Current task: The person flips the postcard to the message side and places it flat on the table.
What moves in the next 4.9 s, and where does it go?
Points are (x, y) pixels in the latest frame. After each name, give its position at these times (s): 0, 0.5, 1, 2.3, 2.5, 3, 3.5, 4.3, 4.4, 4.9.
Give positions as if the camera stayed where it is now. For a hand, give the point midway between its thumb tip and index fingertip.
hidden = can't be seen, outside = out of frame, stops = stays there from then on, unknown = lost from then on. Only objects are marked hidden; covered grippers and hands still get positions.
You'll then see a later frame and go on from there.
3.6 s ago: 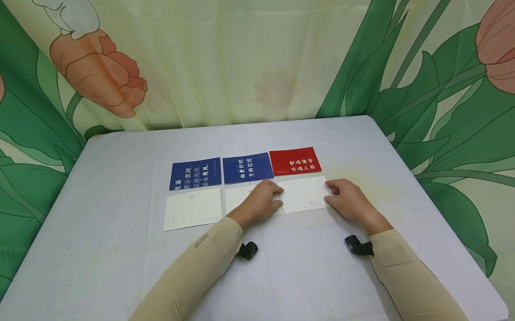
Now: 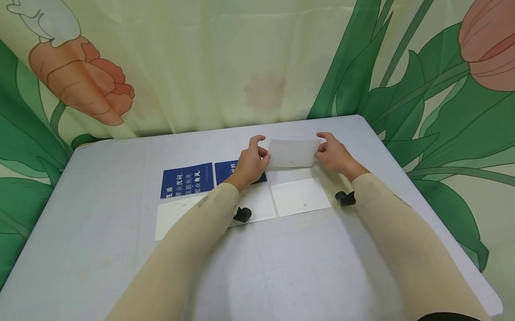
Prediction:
red postcard with white back: (292, 153) (290, 150) (291, 151) (290, 159) (290, 161) (291, 165) stops
left hand: (270, 147) (270, 151) (272, 154) (273, 163) (273, 164) (274, 167) stops
right hand: (320, 143) (319, 145) (319, 146) (313, 155) (313, 157) (313, 161) stops

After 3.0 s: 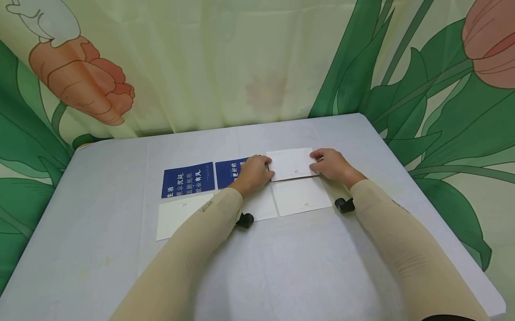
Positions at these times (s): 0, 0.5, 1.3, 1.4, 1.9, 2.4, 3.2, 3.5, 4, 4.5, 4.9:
left hand: (274, 167) (274, 169) (277, 169) (277, 169) (278, 169) (267, 161) (229, 175) (227, 178) stops
right hand: (314, 160) (312, 162) (314, 162) (314, 162) (313, 162) (308, 155) (264, 167) (259, 171) stops

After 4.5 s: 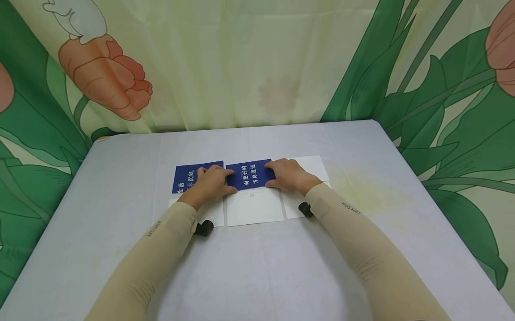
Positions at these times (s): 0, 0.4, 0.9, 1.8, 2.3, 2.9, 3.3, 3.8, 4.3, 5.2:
blue postcard with two lines of text and white back: (250, 175) (250, 175) (250, 171) (253, 169) (254, 163) (252, 164) (251, 164) (252, 168) (253, 171) (252, 175)
left hand: (238, 182) (238, 179) (235, 175) (231, 169) (230, 167) (231, 168) (231, 169) (233, 174) (235, 176) (234, 182)
right hand: (268, 176) (268, 176) (270, 174) (279, 162) (282, 155) (278, 158) (278, 159) (278, 165) (278, 171) (276, 174)

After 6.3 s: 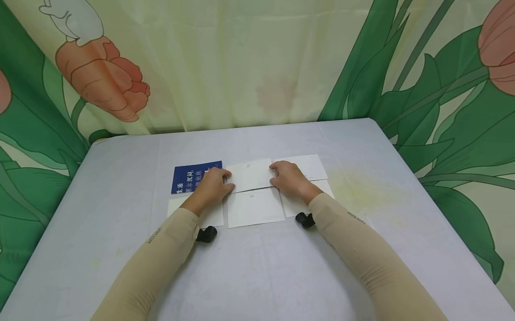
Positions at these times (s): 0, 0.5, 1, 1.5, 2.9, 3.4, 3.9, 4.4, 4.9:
left hand: (234, 181) (236, 181) (239, 179) (239, 179) (207, 178) (182, 183) stops
right hand: (274, 174) (272, 175) (271, 175) (271, 175) (251, 173) (232, 172) (219, 175) (217, 179) (215, 180)

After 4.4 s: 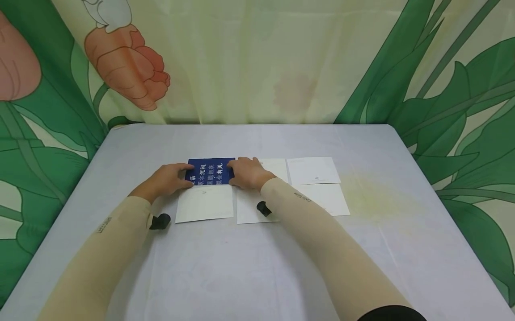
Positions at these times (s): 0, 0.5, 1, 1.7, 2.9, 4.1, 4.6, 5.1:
blue postcard with four lines of text and white back: (210, 171) (210, 172) (209, 171) (209, 173) (210, 172) (204, 166) (205, 160) (206, 160)
left hand: (194, 176) (195, 178) (195, 178) (194, 178) (191, 177) (179, 157) (174, 153) (180, 159)
right hand: (230, 175) (228, 175) (228, 176) (229, 176) (234, 178) (233, 162) stops

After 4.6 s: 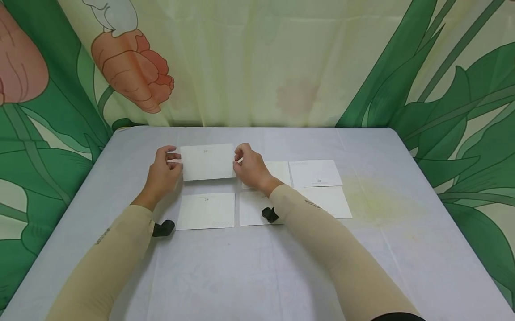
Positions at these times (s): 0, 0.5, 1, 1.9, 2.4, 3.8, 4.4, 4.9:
blue postcard with four lines of text and white back: (208, 162) (209, 162) (211, 166) (211, 174) (210, 175) stops
left hand: (177, 155) (183, 161) (187, 167) (189, 173) (185, 174) stops
right hand: (238, 158) (235, 161) (236, 165) (235, 173) stops

